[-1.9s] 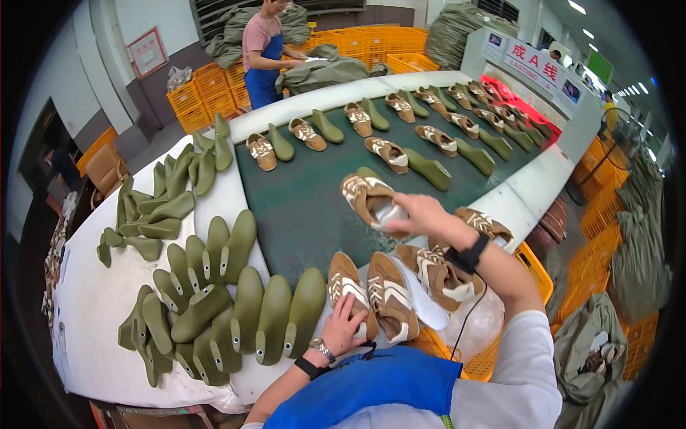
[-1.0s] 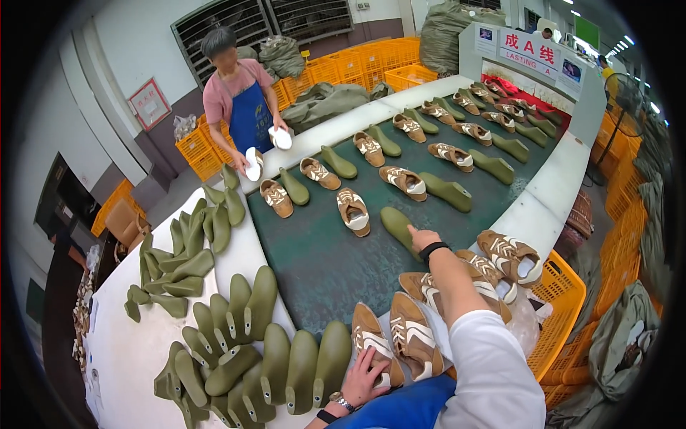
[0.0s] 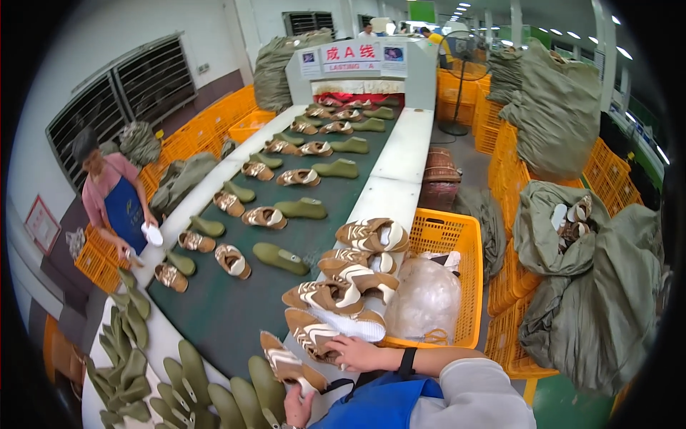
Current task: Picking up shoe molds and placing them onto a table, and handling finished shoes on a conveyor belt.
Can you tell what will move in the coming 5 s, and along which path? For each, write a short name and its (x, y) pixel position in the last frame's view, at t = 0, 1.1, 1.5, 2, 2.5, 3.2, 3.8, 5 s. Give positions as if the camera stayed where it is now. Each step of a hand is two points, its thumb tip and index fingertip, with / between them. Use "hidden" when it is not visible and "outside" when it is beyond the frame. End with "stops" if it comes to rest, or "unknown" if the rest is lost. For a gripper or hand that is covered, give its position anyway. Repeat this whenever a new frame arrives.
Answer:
brown and white sneaker: (289, 363) (222, 326) stops
brown and white sneaker: (316, 336) (318, 335) (310, 351) (303, 353) (303, 353) (303, 353) (303, 353) (314, 354)
green shoe mold: (267, 388) (267, 388) (267, 388) (273, 384) (274, 366) (262, 302) (267, 292) (267, 292)
green shoe mold: (247, 403) (247, 403) (247, 403) (247, 403) (245, 406) (248, 407) (244, 406) (218, 348)
left hand: (311, 394)/(305, 388) (243, 341)/(235, 332) (267, 411)/(251, 400) (303, 407)/(287, 398) (267, 417)/(250, 411) (266, 421)/(253, 415) (266, 422)/(253, 417) (183, 367)/(176, 364)
right hand: (350, 369)/(339, 362) (362, 365)/(351, 357) (349, 373)/(340, 362) (294, 404)/(279, 371) (282, 357)/(283, 363) (272, 307)/(266, 297) (239, 336)/(238, 324) (355, 374)/(344, 367)

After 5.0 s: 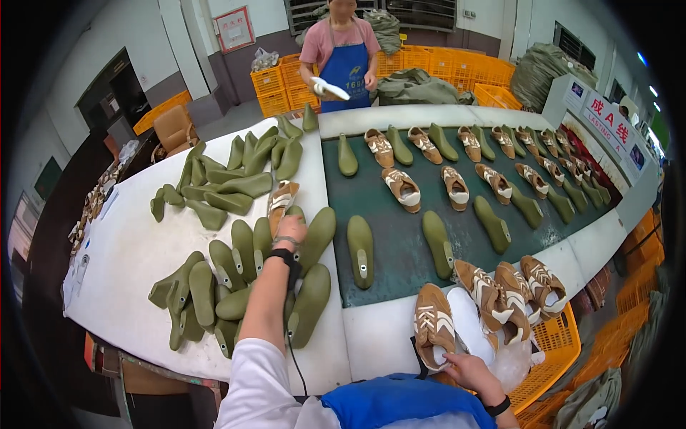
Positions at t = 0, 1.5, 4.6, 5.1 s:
brown and white sneaker: (434, 326) (455, 329) (455, 329) (437, 328)
brown and white sneaker: (281, 206) (427, 320) (365, 213) (365, 213)
brown and white sneaker: (481, 293) (481, 293) (481, 293) (493, 280)
left hand: (307, 227)/(302, 218) (358, 300)/(342, 279) (392, 356)/(402, 333) (417, 352)/(420, 342)
right hand: (447, 371)/(446, 358) (443, 357)/(443, 341) unknown

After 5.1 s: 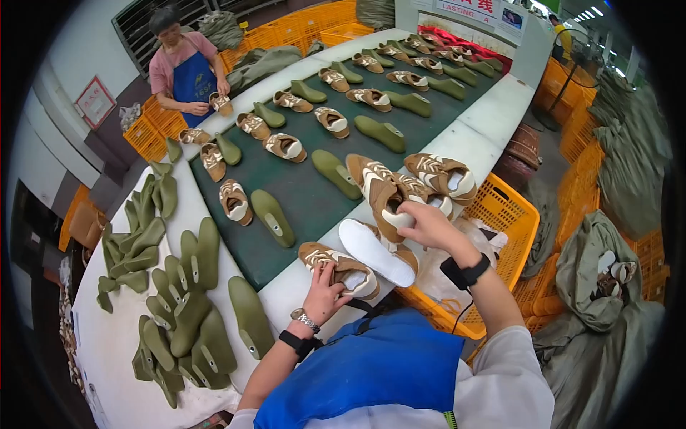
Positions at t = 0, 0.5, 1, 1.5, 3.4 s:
brown and white sneaker: (339, 269) (353, 267) stops
green shoe mold: (251, 316) (251, 316) (258, 315) (286, 296) (295, 280)
brown and white sneaker: (381, 193) (395, 224) (413, 222) stops
green shoe mold: (190, 323) (190, 323) (190, 323) (197, 316) (270, 308)
green shoe mold: (217, 341) (217, 341) (217, 341) (217, 341) (205, 332)
green shoe mold: (207, 365) (207, 365) (207, 365) (207, 365) (194, 356)
left hand: (347, 300)/(343, 289) (309, 307)/(302, 291) (265, 344)/(256, 328) (207, 311)/(198, 300) (226, 343)/(206, 338)
right hand: (403, 233)/(402, 217) (401, 270)/(393, 250) (270, 339)/(260, 321) (287, 319)/(280, 303) (290, 304)/(285, 288)

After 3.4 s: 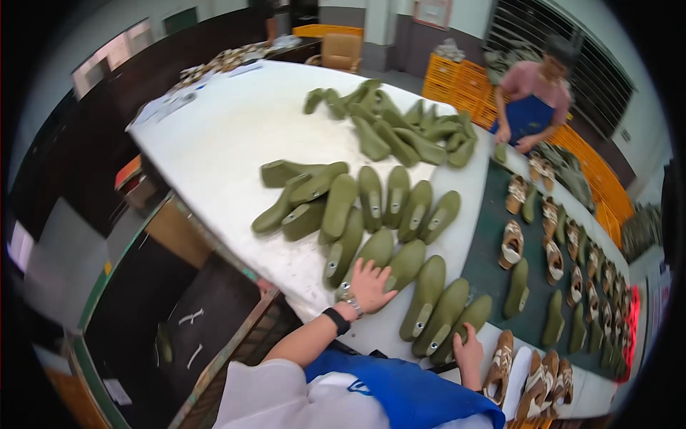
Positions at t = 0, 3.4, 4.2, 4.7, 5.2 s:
green shoe mold: (465, 325) (466, 332) (466, 332) (466, 332) (492, 286)
green shoe mold: (368, 261) (397, 262) stops
left hand: (396, 291)/(391, 266) (382, 291)/(377, 272) stops

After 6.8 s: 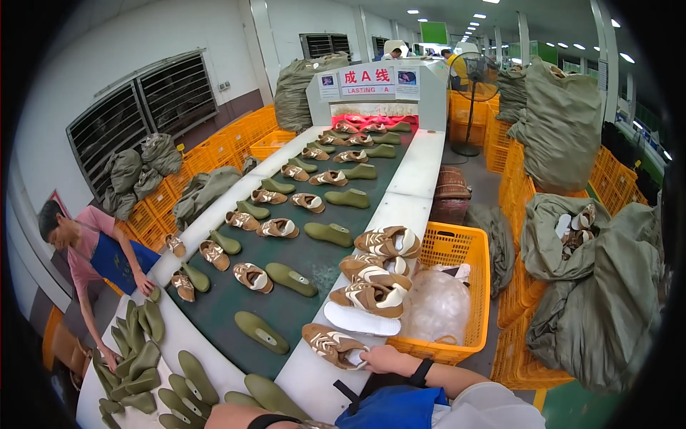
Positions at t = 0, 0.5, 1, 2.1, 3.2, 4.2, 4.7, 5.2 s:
brown and white sneaker: (336, 345) (335, 346) (334, 347) (224, 331) (217, 314) stops
green shoe mold: (274, 398) (274, 398) (274, 398) (274, 398) (275, 393) (283, 384) (290, 378) (296, 372)
green shoe mold: (253, 415) (253, 415) (253, 415) (253, 415) (257, 411) (263, 403) (268, 400) (271, 397)
green shoe mold: hidden hidden hidden (238, 428) (250, 426) (262, 416) stops
right hand: (366, 369)/(366, 360) (364, 372)/(365, 365) (365, 372)/(366, 365) (238, 346)/(239, 338) (279, 425)/(265, 409) (282, 418)/(270, 405) (284, 414)/(273, 401) (287, 411)/(277, 398)

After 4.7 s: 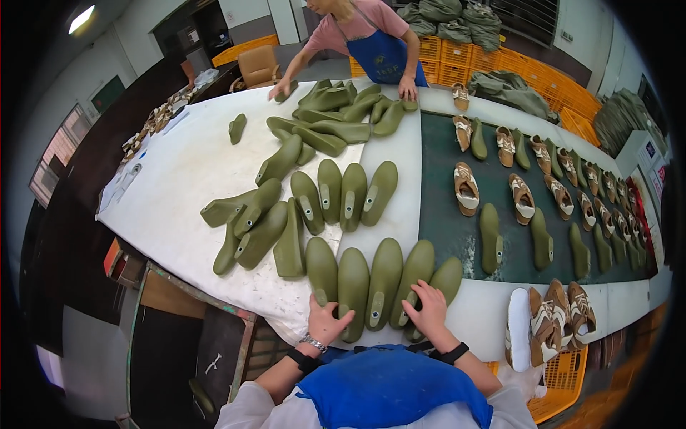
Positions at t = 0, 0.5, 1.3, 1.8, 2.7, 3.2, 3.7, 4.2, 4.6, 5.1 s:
green shoe mold: (289, 241) (289, 233) (301, 269) stops
green shoe mold: (263, 234) (263, 234) (263, 234) (263, 230) (279, 244) stops
green shoe mold: (257, 206) (257, 206) (257, 206) (257, 206) (260, 239) stops
green shoe mold: (228, 247) (228, 247) (228, 247) (228, 247) (228, 247) (242, 231) (231, 251) (227, 241) stops
green shoe mold: (280, 160) (280, 160) (280, 160) (280, 160) (280, 160) (280, 160) (280, 160) (282, 166) (279, 192) (443, 285)
left hand: (350, 312)/(334, 305) (302, 264)/(277, 245) (309, 295)/(293, 271) (268, 253)/(256, 250) (260, 257)/(252, 241) (243, 235)/(239, 223) (224, 261)/(231, 256) (273, 183)/(264, 178) (267, 203)/(271, 207) (388, 308)/(398, 292)
right hand: (405, 304)/(414, 287) (409, 304)/(420, 289) (411, 302)/(421, 288) (414, 302)/(424, 289) (412, 303)/(423, 292) (412, 303)/(423, 292) (411, 302)/(422, 291) (409, 306)/(421, 294) (405, 299)/(418, 288) (453, 291)/(437, 286)

